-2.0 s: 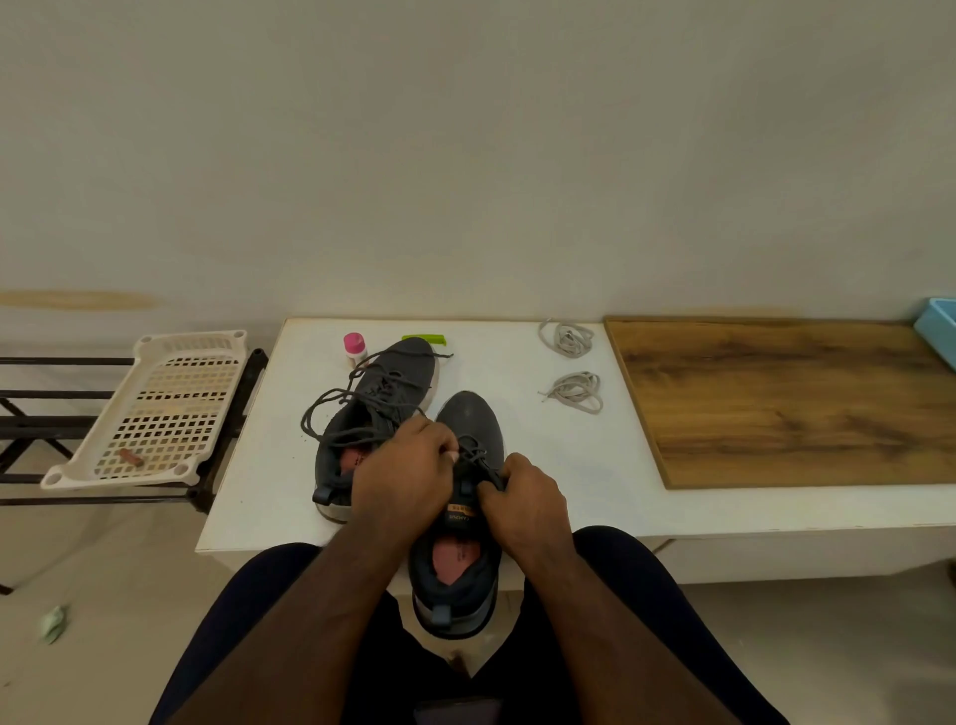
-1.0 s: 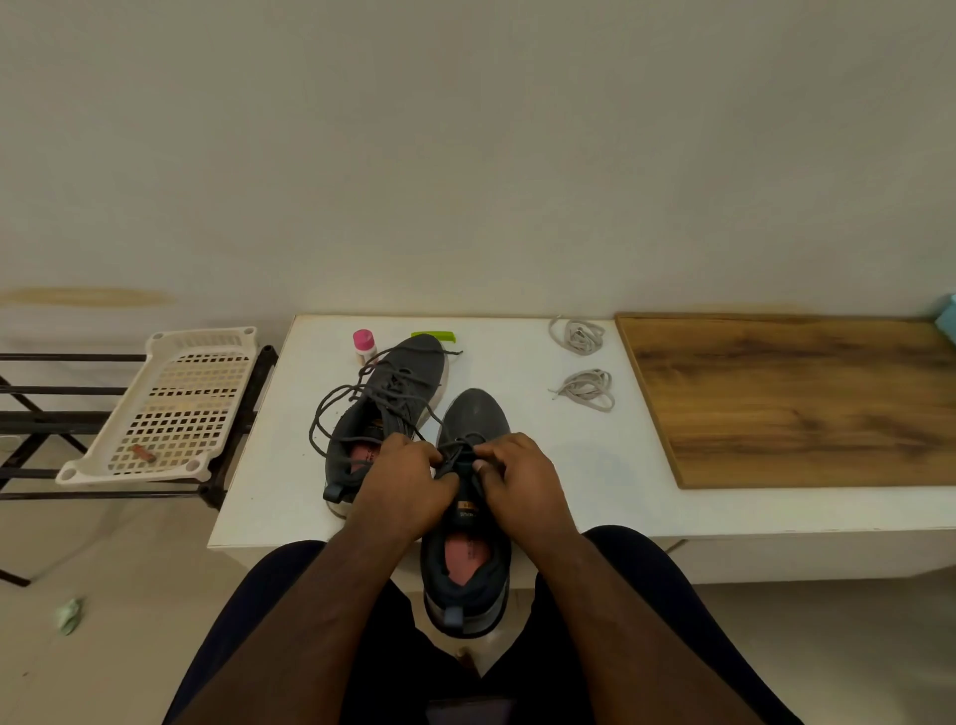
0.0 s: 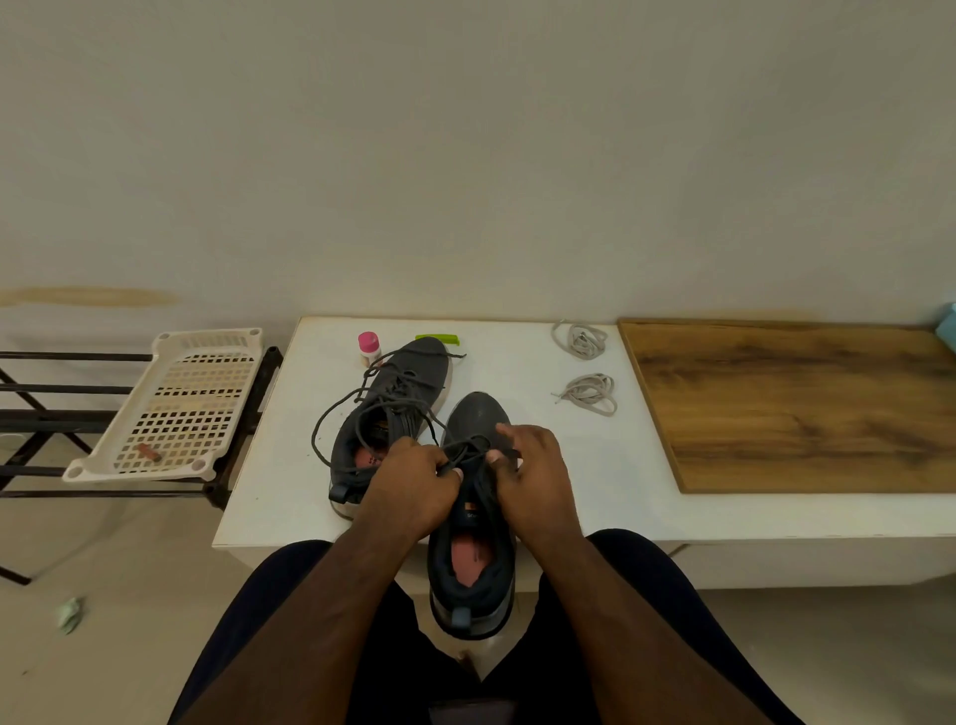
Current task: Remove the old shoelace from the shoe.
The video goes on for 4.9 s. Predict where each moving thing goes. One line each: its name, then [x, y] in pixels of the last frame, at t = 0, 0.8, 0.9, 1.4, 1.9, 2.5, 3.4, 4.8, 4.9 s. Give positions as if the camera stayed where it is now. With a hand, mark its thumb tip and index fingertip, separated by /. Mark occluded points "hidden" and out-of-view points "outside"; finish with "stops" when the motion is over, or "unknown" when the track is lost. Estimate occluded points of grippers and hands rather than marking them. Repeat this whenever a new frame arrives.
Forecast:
dark grey shoelace: [475, 451] [480, 452] [470, 451] [482, 454] [477, 454] [470, 459] [482, 455] [498, 458] [497, 458]
left hand: [456, 467]/[440, 488] [455, 466]/[443, 484] [457, 465]/[445, 482] [454, 466]/[445, 482] [457, 467]/[445, 486] [454, 466]/[445, 486] [455, 465]/[448, 479] [482, 452]/[486, 417] [480, 462]/[491, 432]
right hand: [500, 453]/[496, 437] [506, 452]/[501, 445] [482, 463]/[480, 447] [504, 444]/[500, 448] [491, 452]/[489, 456] [496, 469]/[482, 470] [518, 451]/[508, 462] [502, 473]/[507, 471] [506, 471]/[508, 468]

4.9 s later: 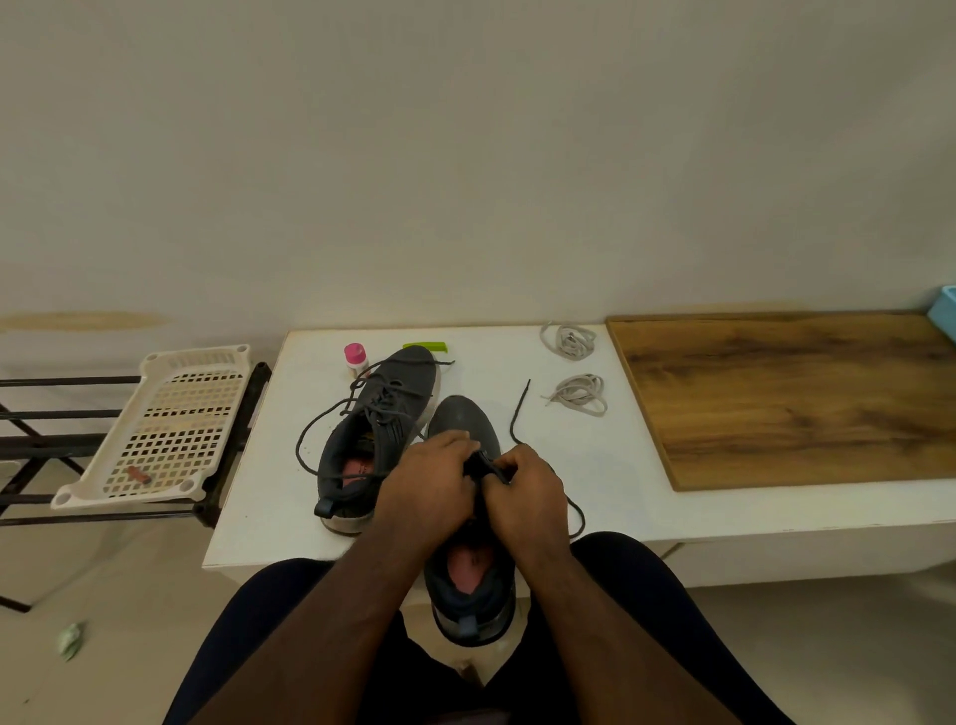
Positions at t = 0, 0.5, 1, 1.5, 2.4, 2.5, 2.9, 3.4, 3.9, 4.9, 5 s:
dark grey shoelace: [484, 465] [486, 457] [487, 458] [483, 458] [479, 459] [484, 462] [460, 451] [459, 453] [469, 457] [430, 435] [432, 434]
left hand: [466, 470]/[477, 439] [459, 448]/[459, 455] [453, 451]/[462, 454] [458, 448]/[458, 453] [462, 457]/[458, 437] [473, 466]/[466, 451] [428, 440]/[429, 426] [421, 436]/[425, 438] [446, 445]/[449, 449] [463, 459]/[457, 456] [456, 453]/[452, 458]

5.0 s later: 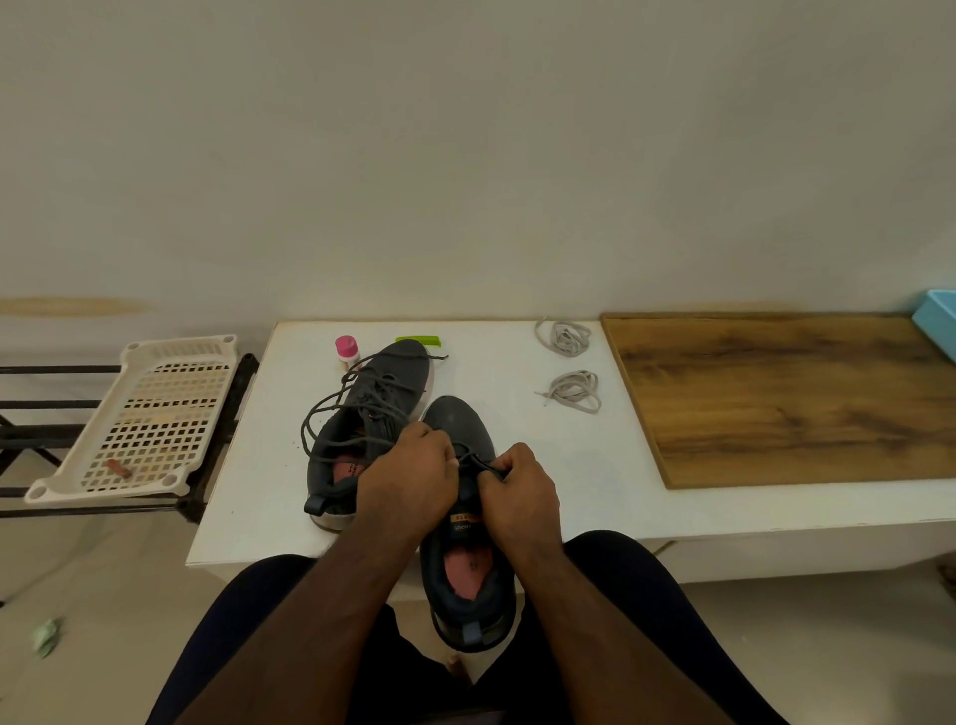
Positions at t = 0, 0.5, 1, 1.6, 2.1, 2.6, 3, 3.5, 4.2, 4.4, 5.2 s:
dark grey shoelace: [426, 429] [420, 426] [420, 428] [422, 435] [418, 431] [421, 435] [425, 434] [427, 440] [432, 440] [447, 449] [450, 452]
left hand: [451, 449]/[447, 454] [435, 450]/[443, 453] [454, 458]/[452, 457] [402, 434]/[406, 438] [422, 435]/[426, 408] [453, 464]/[434, 484] [444, 459]/[430, 484] stops
right hand: [490, 474]/[494, 474] [491, 475]/[494, 474] [490, 475]/[493, 473] [501, 473]/[504, 473] [501, 451]/[504, 468] [461, 461]/[453, 456] [471, 457]/[467, 437] [459, 467]/[453, 448] [463, 465]/[456, 456] [494, 451]/[485, 452] [471, 460]/[463, 462]

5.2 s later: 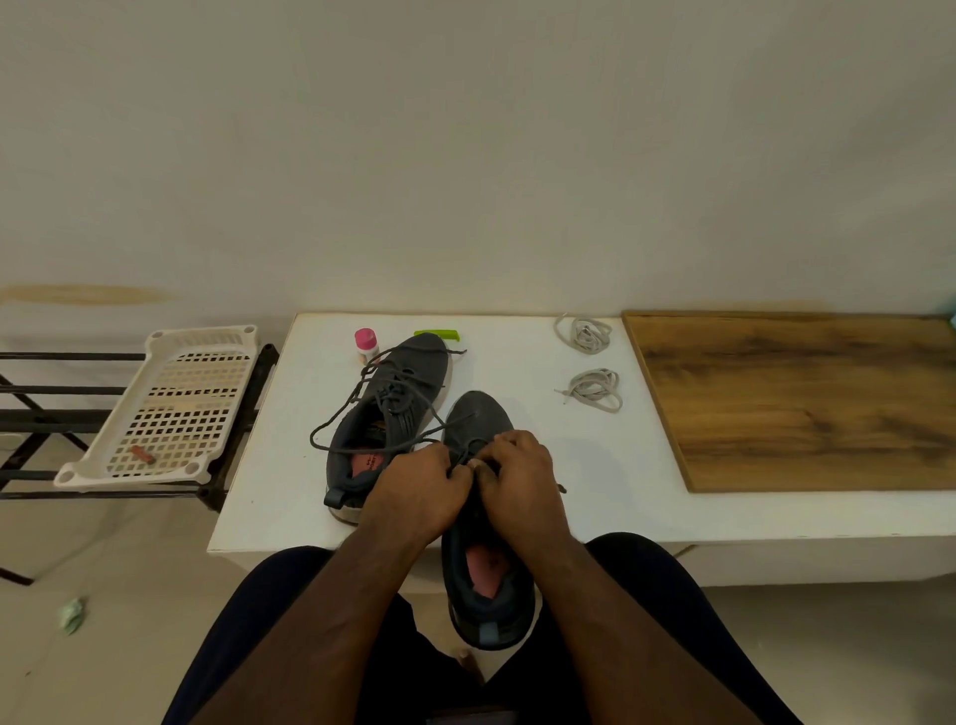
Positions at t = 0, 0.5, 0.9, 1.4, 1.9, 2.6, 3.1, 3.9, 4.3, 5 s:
dark grey shoelace: [469, 448] [489, 446] [494, 447] [499, 446] [512, 448] [496, 449] [488, 450] [521, 429] [526, 429] [537, 441]
left hand: [462, 459]/[445, 480] [459, 458]/[445, 479] [459, 458]/[444, 479] [459, 459]/[445, 480] [479, 468]/[470, 447] [497, 500]/[496, 475] stops
right hand: [490, 457]/[482, 459] [521, 444]/[511, 448] [522, 443]/[514, 449] [521, 441]/[516, 447] [525, 450]/[516, 439] [504, 447]/[503, 432] [497, 457]/[488, 444] [528, 420]/[526, 413] [532, 415]/[528, 411] [505, 445]/[500, 447]

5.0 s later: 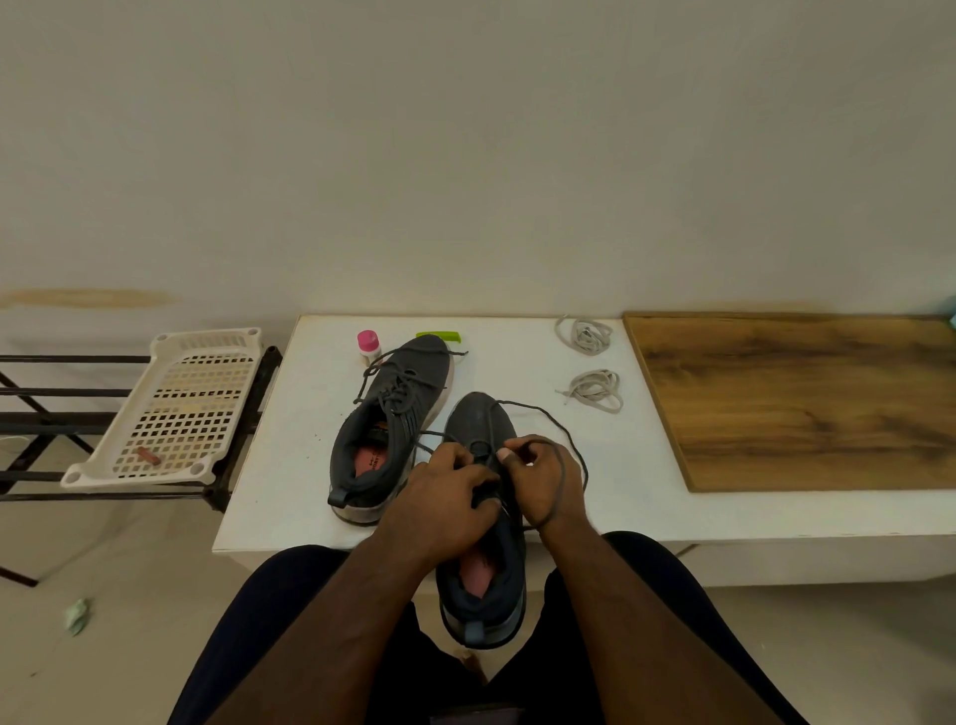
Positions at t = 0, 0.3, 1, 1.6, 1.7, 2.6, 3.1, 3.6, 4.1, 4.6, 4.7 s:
dark grey shoelace: [538, 441] [549, 431] [561, 440] [585, 422] [577, 430] [523, 475] [502, 507] [507, 496] [502, 481] [510, 500] [512, 485]
left hand: [495, 500]/[495, 473] [496, 499]/[496, 473] [495, 499]/[495, 472] [494, 493]/[493, 465] [492, 489]/[493, 460] [519, 453]/[519, 428] [488, 449]/[505, 456] [496, 449]/[503, 463] [485, 441]/[499, 449] [477, 429]/[488, 435] [481, 431]/[494, 441]
right hand: [506, 445]/[501, 447] [524, 424]/[525, 421] [515, 427]/[511, 428] [550, 400]/[542, 406] [544, 403]/[536, 408] [535, 393]/[514, 393] [506, 456]/[495, 487] [516, 429]/[503, 439] [509, 422]/[478, 430] [502, 453]/[481, 480] [499, 426]/[471, 447]

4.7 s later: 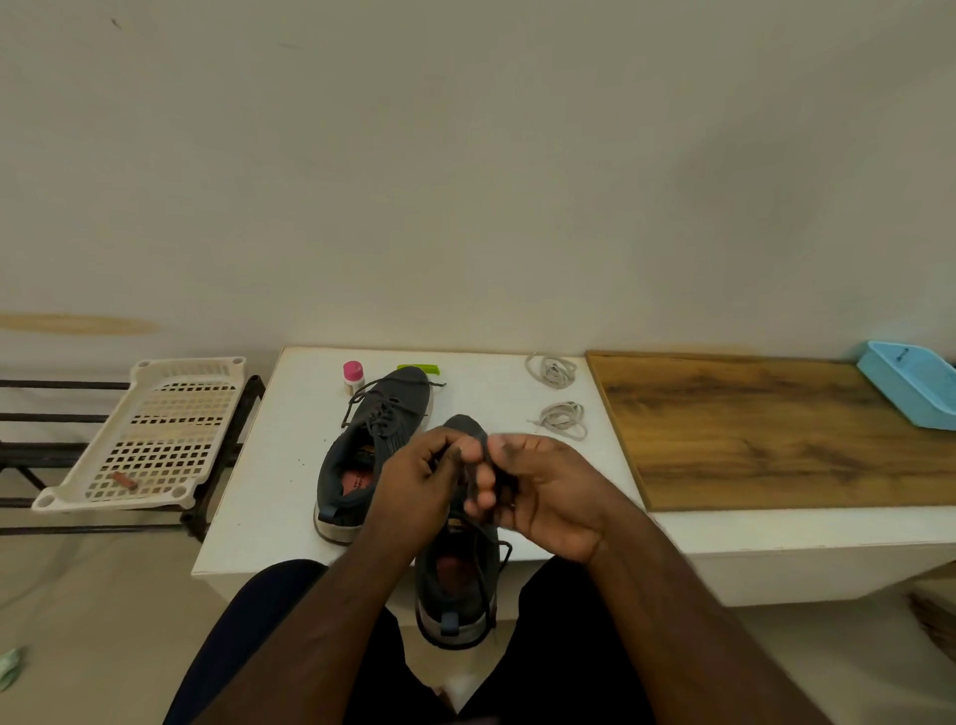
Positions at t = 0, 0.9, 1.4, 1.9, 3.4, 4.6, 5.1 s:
dark grey shoelace: [496, 490] [517, 443] [507, 440] [501, 492] [462, 451] [475, 415] [483, 400]
left hand: [467, 445]/[480, 454] [493, 467]/[498, 477] [478, 458]/[490, 465] [464, 448]/[478, 449] [452, 457]/[463, 457] [460, 416]/[455, 418] [466, 396]/[461, 397]
right hand: [486, 438]/[462, 455] [513, 412]/[497, 427] [518, 410]/[488, 414] [490, 453]/[467, 480] [459, 452]/[442, 456] [478, 423]/[485, 399] [510, 415]/[518, 406]

